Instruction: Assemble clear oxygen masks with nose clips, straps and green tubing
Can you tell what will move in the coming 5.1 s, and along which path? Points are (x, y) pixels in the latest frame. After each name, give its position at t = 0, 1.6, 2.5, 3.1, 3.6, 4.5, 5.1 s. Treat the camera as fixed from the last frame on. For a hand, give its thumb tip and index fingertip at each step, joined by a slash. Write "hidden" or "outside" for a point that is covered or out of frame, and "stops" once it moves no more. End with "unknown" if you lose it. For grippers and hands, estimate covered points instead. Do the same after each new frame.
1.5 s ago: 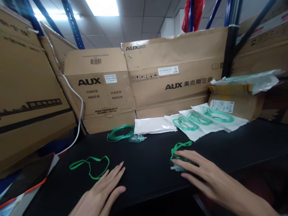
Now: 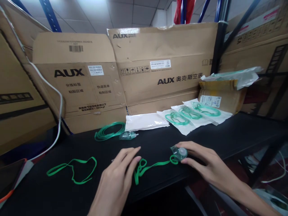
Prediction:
clear oxygen mask: (179, 154) (169, 157) (149, 163) (151, 167) (148, 172) (152, 165) (146, 168)
green elastic strap: (151, 166) hidden (74, 173) stops
bent metal nose clip: hidden hidden (144, 163) (148, 170) (145, 174) (149, 164) (147, 166)
right hand: (182, 159)/(176, 148) (177, 160)/(167, 151) (152, 166)/(145, 157) (153, 176)/(144, 158) (154, 179)/(141, 162) (152, 166)/(143, 167) (152, 171)/(142, 172)

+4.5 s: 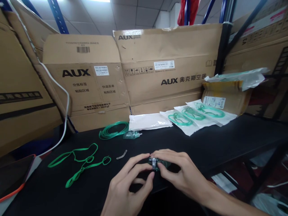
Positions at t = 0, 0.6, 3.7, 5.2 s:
white packaging pouch: (213, 112) (213, 112) (205, 108) (146, 117)
clear oxygen mask: (158, 163) (153, 165) (136, 133) (136, 133)
coiled green tubing: (212, 112) (212, 112) (208, 106) (185, 152)
bent metal nose clip: (154, 163) (152, 164) hidden (131, 163)
left hand: (149, 174)/(154, 170) (148, 171)/(152, 172) (138, 146)/(136, 143) (128, 118)/(125, 116)
right hand: (157, 164)/(148, 165) (157, 170)/(147, 170) (207, 112)/(206, 108) (178, 180)/(170, 173)

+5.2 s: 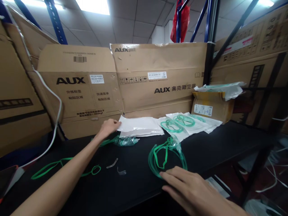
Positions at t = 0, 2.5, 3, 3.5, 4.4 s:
clear oxygen mask: (174, 145) (196, 186) (190, 167) (186, 152) (168, 168)
coiled green tubing: (167, 161) (164, 177) (163, 177) (101, 117) (106, 136)
green elastic strap: (162, 155) (173, 168) (179, 158) (186, 147) (162, 155)
left hand: (121, 125)/(119, 123) (186, 208)/(174, 205) (180, 208)/(171, 199) (91, 101)/(95, 102) (150, 173)/(160, 163)
right hand: (164, 189)/(158, 182) (209, 210)/(190, 199) unknown

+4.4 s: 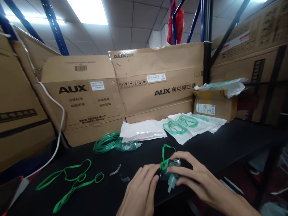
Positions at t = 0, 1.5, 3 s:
clear oxygen mask: (173, 171) (205, 165) (198, 166)
green elastic strap: (166, 158) (168, 171) (176, 168)
left hand: (155, 178)/(164, 167) (158, 177)/(162, 185) (163, 167)/(171, 179)
right hand: (179, 175)/(166, 170) (208, 170)/(196, 157) (202, 170)/(189, 157)

